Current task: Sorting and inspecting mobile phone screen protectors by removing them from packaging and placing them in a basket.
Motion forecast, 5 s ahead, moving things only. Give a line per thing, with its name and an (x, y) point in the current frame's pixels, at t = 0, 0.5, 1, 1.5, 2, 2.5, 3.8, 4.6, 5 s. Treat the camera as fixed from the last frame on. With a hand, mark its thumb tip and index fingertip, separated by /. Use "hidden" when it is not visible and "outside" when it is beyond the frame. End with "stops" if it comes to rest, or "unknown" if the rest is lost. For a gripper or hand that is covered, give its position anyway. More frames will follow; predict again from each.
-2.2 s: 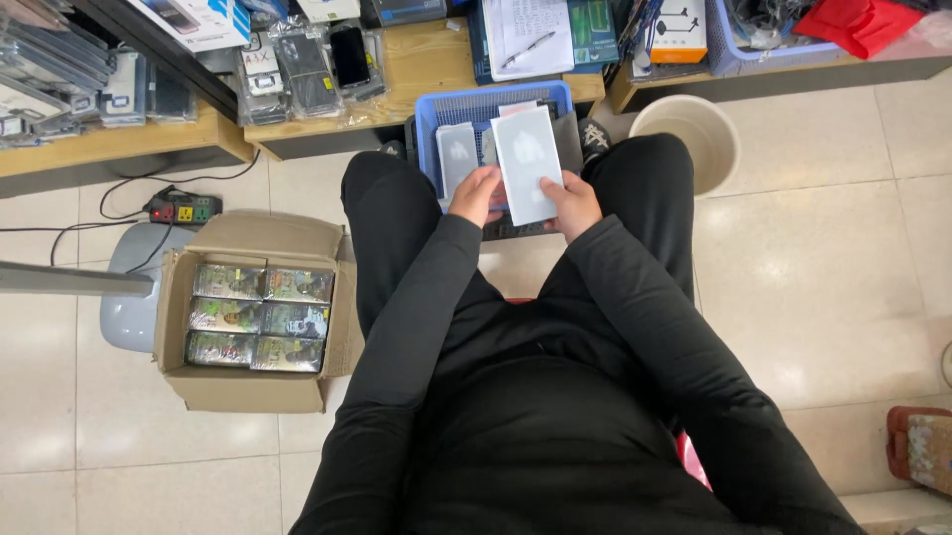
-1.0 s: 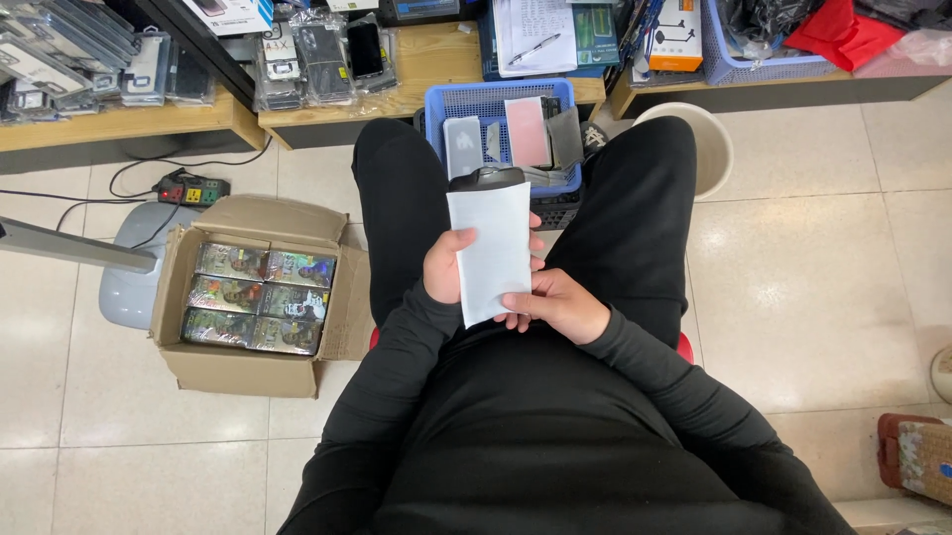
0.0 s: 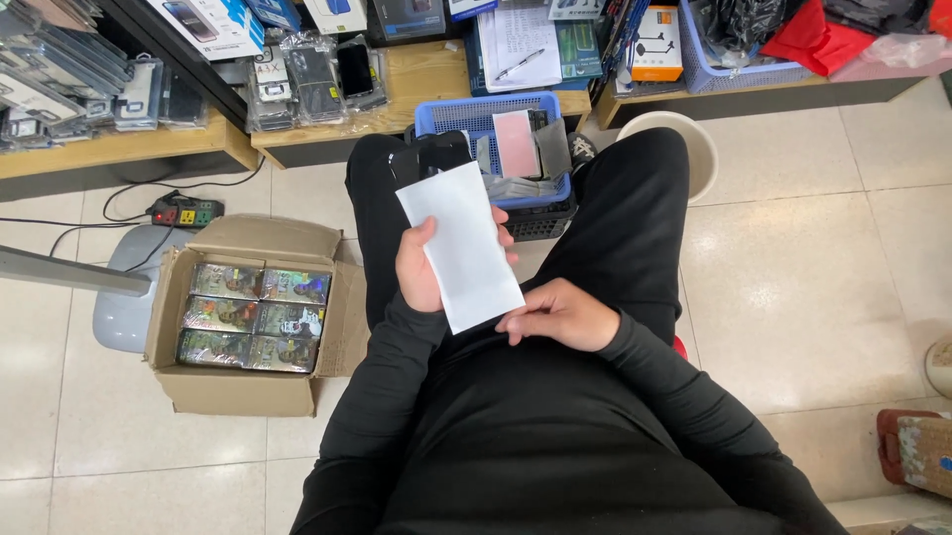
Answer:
white translucent sleeve: (460, 247) (530, 311) (522, 323) (514, 299) (503, 291) (459, 262) (484, 269) (481, 270) (502, 283)
black glass screen protector with gorilla print: (433, 159) (542, 207) (537, 208) (515, 297) (505, 291) (470, 259) (488, 279) (488, 275) (505, 296)
left hand: (428, 215)/(501, 205) (503, 269)/(579, 278) (484, 243)/(559, 249) (472, 243)/(546, 249) (462, 241)/(533, 249) (414, 215)/(494, 213) (441, 226)/(511, 217) (422, 220)/(490, 214) (467, 245)/(526, 253)
right hand: (505, 324)/(502, 330) (596, 174)/(513, 154) (603, 126)/(525, 110) (552, 235)/(487, 225) (537, 285)/(519, 205) (502, 381)/(463, 330) (506, 359)/(476, 293) (493, 360)/(457, 310) (531, 300)/(497, 235)

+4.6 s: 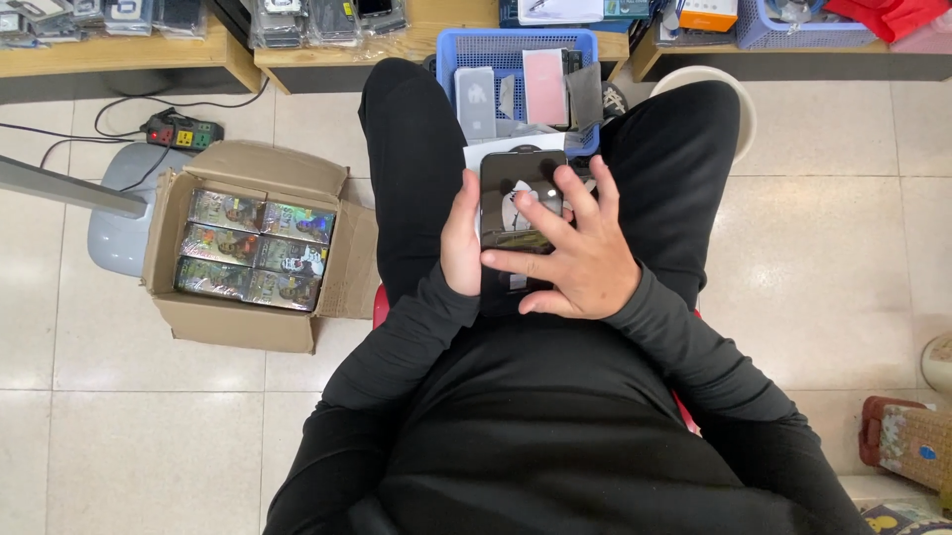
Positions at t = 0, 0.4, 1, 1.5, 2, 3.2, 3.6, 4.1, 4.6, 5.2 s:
white translucent sleeve: (513, 220) (533, 236) (500, 206) (531, 238) (513, 229) (456, 175) (425, 154) (446, 161) (438, 163) (467, 186)
black glass screen protector with gorilla print: (521, 226) (534, 251) (505, 218) (531, 256) (525, 238) (473, 183) (438, 159) (456, 167) (441, 166) (495, 182)
left hand: (452, 158)/(531, 157) (500, 191)/(562, 206) (452, 164)/(537, 162) (503, 197)/(541, 180) (487, 187)/(549, 184) (403, 136)/(488, 116) (364, 118)/(428, 79) (374, 132)/(396, 76) (355, 118)/(417, 79) (446, 130)/(458, 83)
right hand: (516, 317)/(482, 261) (565, 258)/(537, 182) (505, 325)/(466, 261) (535, 265)/(510, 179) (563, 231)/(550, 146) (549, 257)/(517, 191) (553, 276)/(517, 217) (518, 307)/(492, 245) (527, 290)/(515, 219) (525, 324)/(497, 269)

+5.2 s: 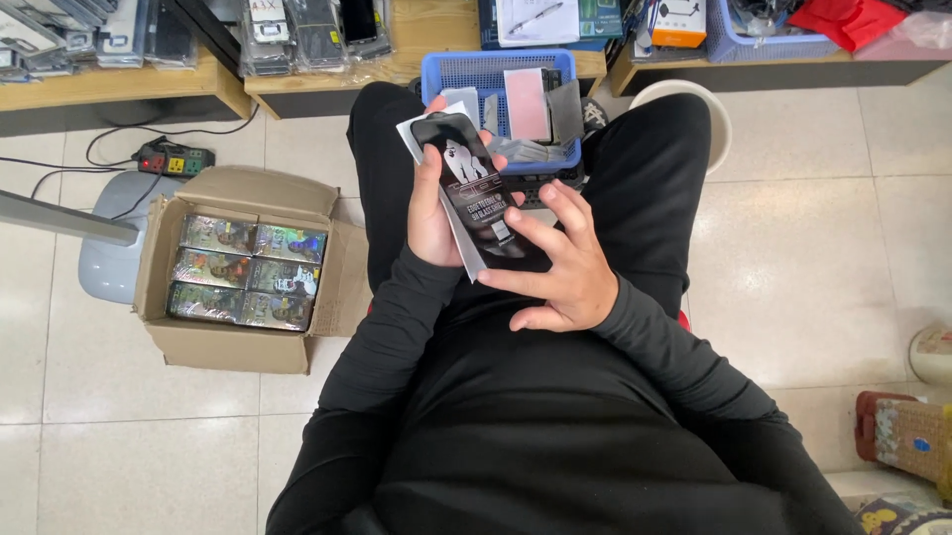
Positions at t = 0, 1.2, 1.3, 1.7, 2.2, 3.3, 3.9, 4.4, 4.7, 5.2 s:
white translucent sleeve: (452, 201) (516, 209) (512, 202) (501, 214) (485, 193) (502, 205) (512, 208) (522, 196) (518, 201) (527, 201)
black glass screen protector with gorilla print: (479, 196) (534, 197) (535, 202) (589, 195) (613, 200) (620, 197) (601, 187) (684, 156) (645, 154) (563, 149)
left hand: (430, 149)/(439, 105) (569, 239)/(516, 140) (554, 222)/(514, 140) (502, 231)/(503, 160) (488, 189)/(488, 219) (513, 196)/(504, 221) (512, 190)/(506, 222) (513, 203)/(509, 197) (503, 205)/(509, 195) (525, 207)/(521, 203)
right hand: (513, 331)/(483, 279) (531, 207)/(546, 121) (544, 197)/(550, 127) (654, 145)/(573, 112) (692, 149)/(603, 111) (705, 142)/(609, 103) (645, 177)/(608, 113) (789, 156)/(790, 67) (744, 120)/(729, 87) (577, 167)/(587, 104)

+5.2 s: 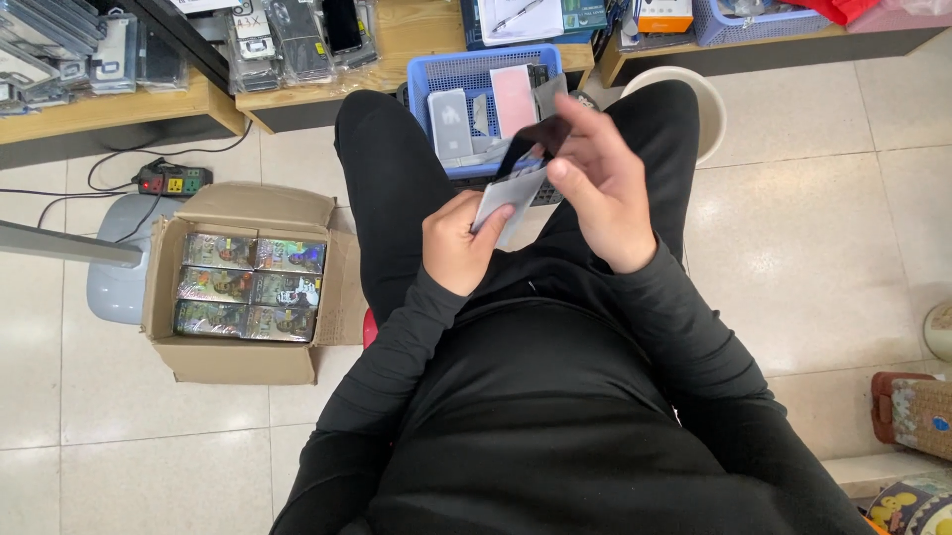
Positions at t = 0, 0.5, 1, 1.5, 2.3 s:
white translucent sleeve: (509, 201) (501, 235) (473, 205) (506, 202) (498, 243)
left hand: (507, 207)/(503, 203) (508, 199)/(498, 208) (421, 140)/(433, 169) (490, 181)/(482, 203) (488, 184)/(501, 194)
right hand: (551, 165)/(559, 100) (516, 196)/(510, 161) (481, 259)/(484, 287) (492, 225)/(493, 246) (512, 169)/(543, 206)

